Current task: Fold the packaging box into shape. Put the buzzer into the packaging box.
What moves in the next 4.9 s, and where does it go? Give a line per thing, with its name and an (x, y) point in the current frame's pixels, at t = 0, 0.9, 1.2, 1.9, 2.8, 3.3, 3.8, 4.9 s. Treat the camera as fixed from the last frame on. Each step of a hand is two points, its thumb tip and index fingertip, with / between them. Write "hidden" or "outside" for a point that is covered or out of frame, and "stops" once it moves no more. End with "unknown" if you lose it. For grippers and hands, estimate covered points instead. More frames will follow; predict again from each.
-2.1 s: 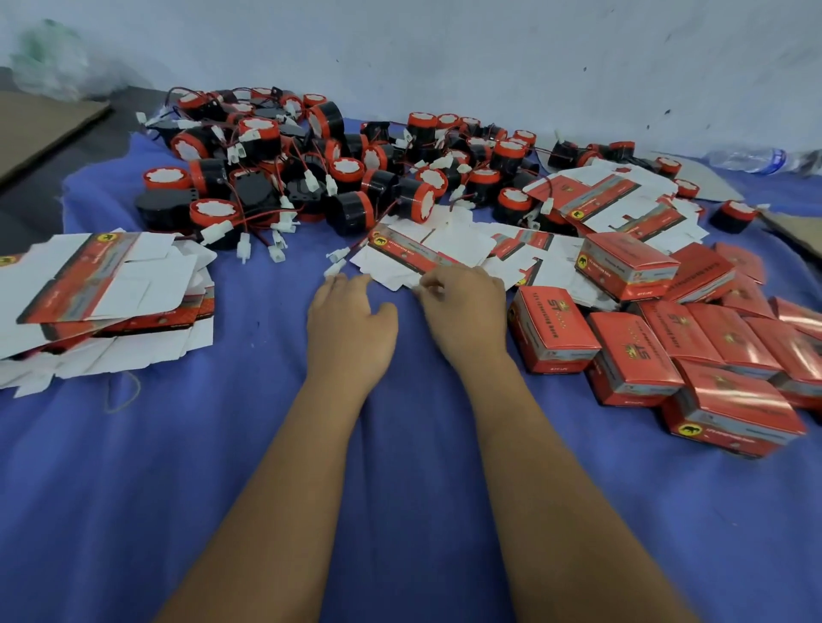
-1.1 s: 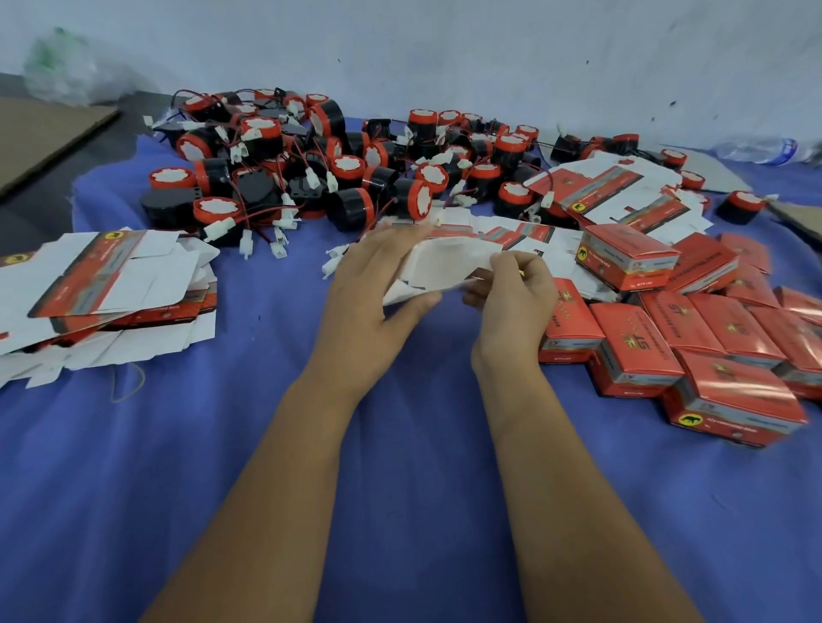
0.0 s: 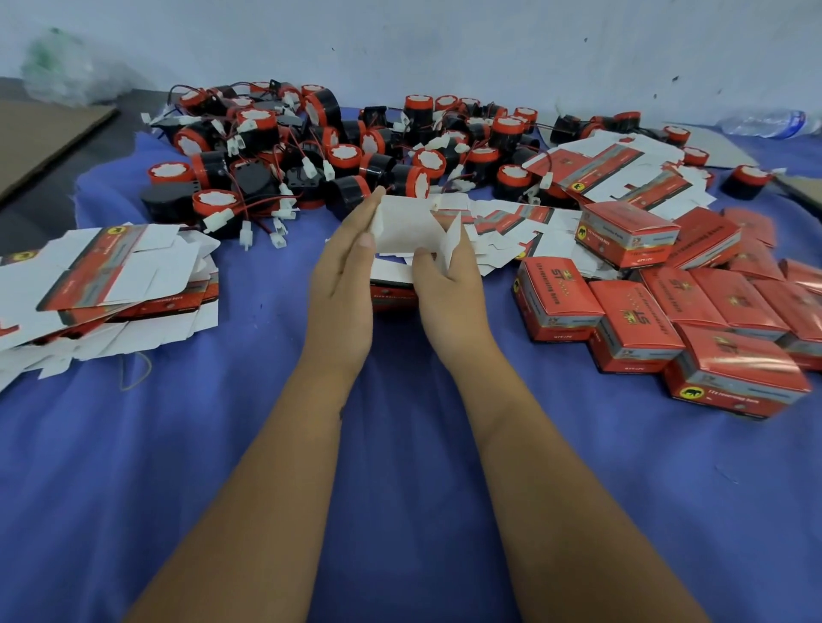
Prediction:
red and white packaging box: (408, 254) (389, 261) (392, 261) (386, 263) (274, 210) (271, 218) (287, 219) (323, 216)
black and red buzzer: (408, 182) (408, 182) (408, 182) (408, 182) (408, 182) (408, 182) (370, 241) (403, 274)
left hand: (366, 236)/(381, 194) (357, 249)/(362, 208) (363, 252)/(364, 202) (367, 252)/(363, 216) (302, 228)/(254, 228) (289, 223)/(259, 226) (290, 225)/(270, 236) (327, 224)/(300, 230)
right hand: (417, 248)/(418, 211) (438, 207)/(402, 198) (414, 245)/(408, 209) (421, 239)/(408, 218) (375, 258)/(365, 211) (337, 231)/(336, 259) (442, 305)/(436, 316) (374, 286)/(395, 247)

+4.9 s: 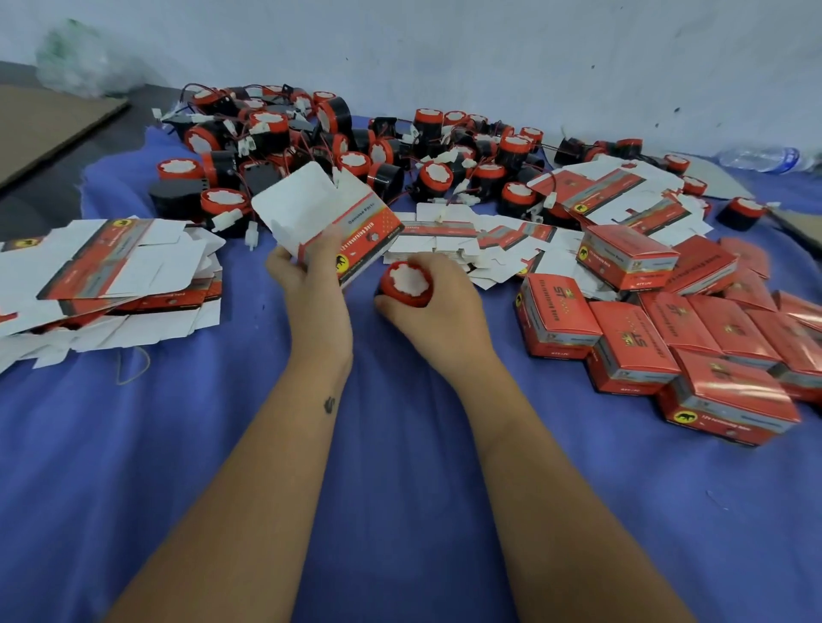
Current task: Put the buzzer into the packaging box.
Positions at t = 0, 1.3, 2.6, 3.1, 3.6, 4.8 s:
red and white packaging box: (331, 222) (399, 254) (392, 267) (411, 274) stops
black and red buzzer: (406, 284) (413, 266) (375, 276) (392, 281) (394, 281) (385, 281)
left hand: (335, 231)/(307, 234) (433, 300)/(400, 246) (378, 267)/(364, 220) (395, 281)/(387, 219) (399, 277)/(388, 231) (398, 270)/(395, 241)
right hand: (377, 294)/(400, 257) (414, 265)/(416, 239) (455, 273)/(447, 284) (428, 252)/(421, 260) (433, 285)/(429, 292) (428, 274)/(455, 229)

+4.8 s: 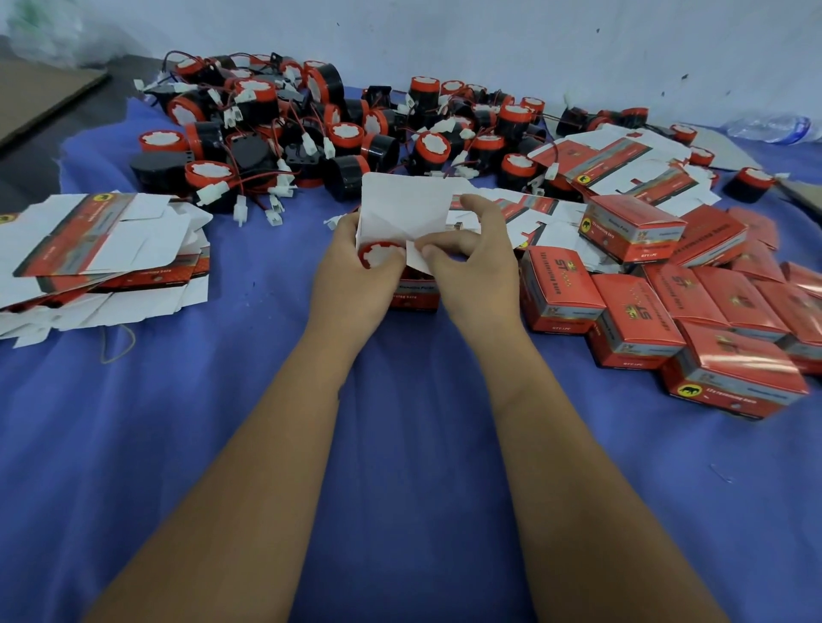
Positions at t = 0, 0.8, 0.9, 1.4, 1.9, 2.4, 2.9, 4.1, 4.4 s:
red and white packaging box: (403, 252) (396, 272) (396, 272) (399, 256) (401, 259) (397, 260) (401, 252) stops
left hand: (394, 243)/(389, 212) (351, 248)/(379, 229) (364, 239)/(378, 224) (386, 261)/(380, 214) (383, 245)/(385, 216) (373, 251)/(386, 232) (378, 245)/(391, 225) (391, 265)/(398, 230) (384, 255)/(396, 234)
right hand: (425, 247)/(452, 199) (446, 261)/(416, 239) (446, 263)/(416, 239) (406, 268)/(406, 227) (416, 244)/(415, 225) (416, 245)/(416, 233) (439, 242)/(441, 234) (426, 256)/(432, 247) (422, 268)/(414, 253)

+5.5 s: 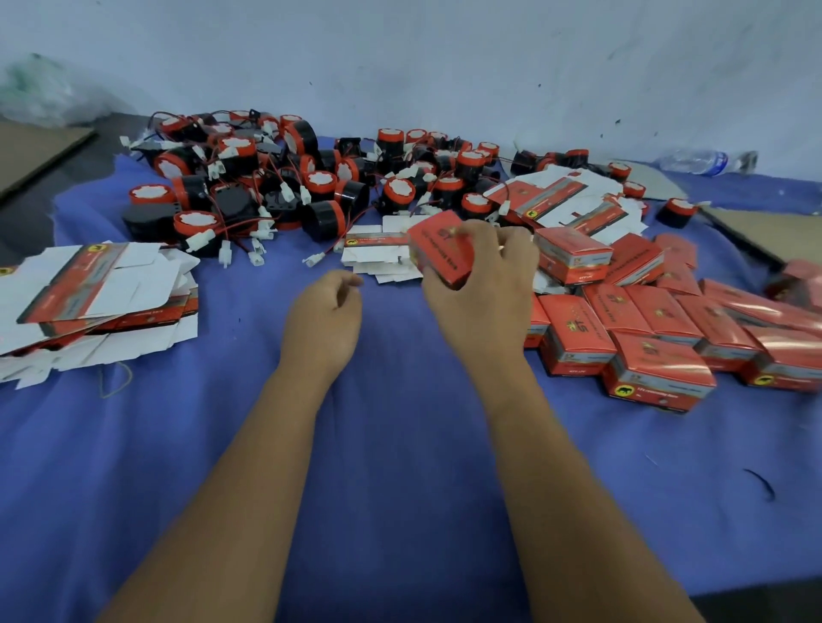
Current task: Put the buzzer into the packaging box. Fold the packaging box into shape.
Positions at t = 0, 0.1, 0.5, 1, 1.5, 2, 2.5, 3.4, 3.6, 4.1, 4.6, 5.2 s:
red and white packaging box: (443, 247) (511, 241) (563, 278) stops
red and white packaging box: (381, 243) (381, 243) (381, 243) (384, 247) (383, 270) (374, 278) (342, 260) (366, 248) (353, 259) (375, 265) (378, 277) (362, 282)
left hand: (349, 287)/(361, 276) (353, 297)/(368, 290) (381, 289)/(370, 256) (346, 283)/(348, 257) (336, 283)/(321, 243) (324, 282)/(333, 262) (293, 256)/(289, 231) (349, 244)/(318, 196) (318, 233)/(319, 208) (364, 250)/(345, 222) (347, 252)/(363, 210) (328, 263)/(325, 226)
right hand: (431, 261)/(461, 226) (495, 243)/(535, 226) (460, 271)/(458, 229) (399, 270)/(413, 243) (372, 299)/(396, 285) (372, 302)/(375, 286) (385, 276)/(384, 298) (402, 239)/(403, 220) (381, 251)/(391, 231) (395, 265)/(385, 230) (394, 271)/(384, 235) (378, 255)/(364, 235)

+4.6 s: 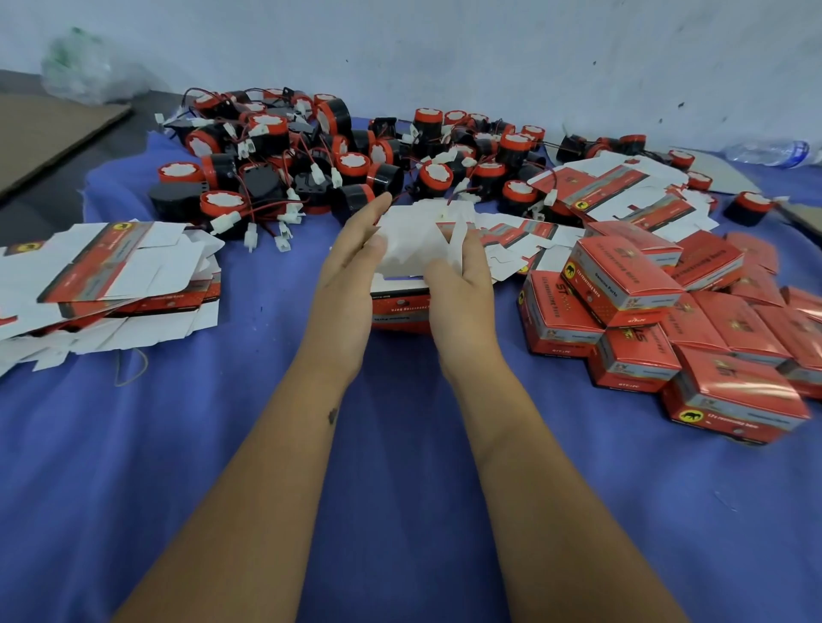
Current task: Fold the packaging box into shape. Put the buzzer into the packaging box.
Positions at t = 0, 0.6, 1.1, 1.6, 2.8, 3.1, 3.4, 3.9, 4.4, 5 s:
red and white packaging box: (411, 270) (393, 274) (397, 286) (405, 283) (235, 221) (248, 208) (248, 210) (337, 205) (379, 245) (382, 246)
black and red buzzer: (352, 202) (352, 202) (352, 202) (352, 202) (352, 202) (352, 202) (350, 195) (481, 207) (421, 245) (387, 255)
left hand: (378, 240)/(398, 194) (357, 252)/(355, 211) (365, 247)/(373, 250) (388, 269)/(400, 238) (280, 230)/(229, 247) (281, 223)/(248, 229) (281, 221)/(251, 230) (381, 237)/(336, 225) (405, 288)/(372, 253) (390, 287)/(375, 246)
right hand: (428, 264)/(421, 223) (411, 246)/(397, 223) (419, 266)/(409, 252) (415, 267)/(429, 231) (389, 257)/(389, 215) (346, 208)/(379, 162) (342, 211)/(358, 186) (452, 219)/(492, 183) (407, 270)/(433, 206) (389, 286)/(391, 256)

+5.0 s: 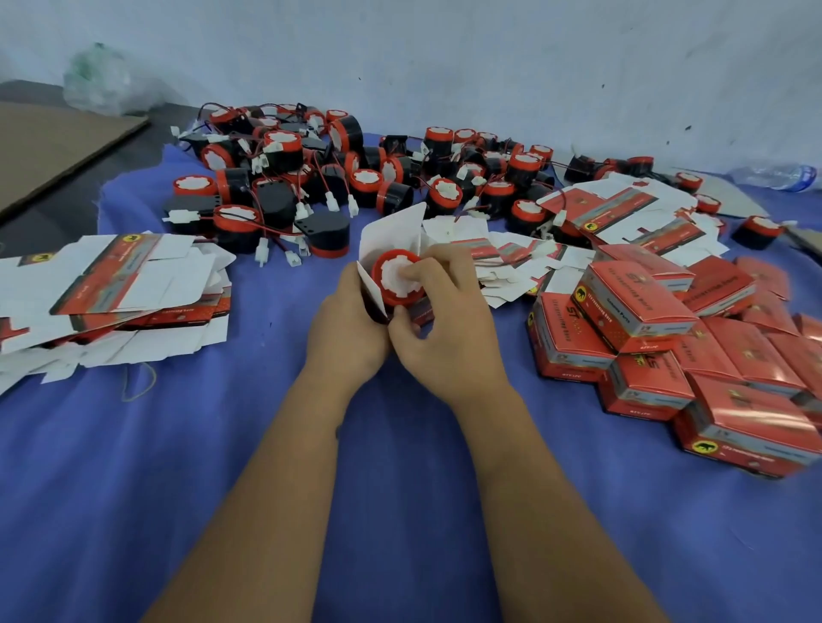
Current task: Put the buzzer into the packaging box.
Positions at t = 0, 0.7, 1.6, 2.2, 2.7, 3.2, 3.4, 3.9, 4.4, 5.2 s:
red and white packaging box: (393, 265) (371, 264) (402, 289) (410, 290) (404, 286) (404, 286) (405, 287) (402, 288) (405, 294) (401, 299)
black and red buzzer: (399, 276) (359, 276) (382, 297) (388, 299) (385, 297) (387, 297) (387, 297) (387, 297) hidden hidden
left hand: (400, 306)/(385, 264) (342, 277)/(325, 237) (390, 298)/(394, 248) (406, 303)/(406, 255) (413, 296)/(388, 254) (412, 295)/(389, 255) (415, 295)/(389, 254) (360, 272)/(401, 266) (377, 287)/(385, 256) (388, 304)/(390, 261)
right hand: (400, 306)/(402, 276) (438, 296)/(430, 315) (482, 250)/(426, 254) (434, 269)/(434, 246) (432, 287)/(435, 264) (436, 282)/(427, 276) (438, 284)/(426, 260) (418, 287)/(412, 303) (420, 296)/(456, 239) (404, 314)/(410, 277)

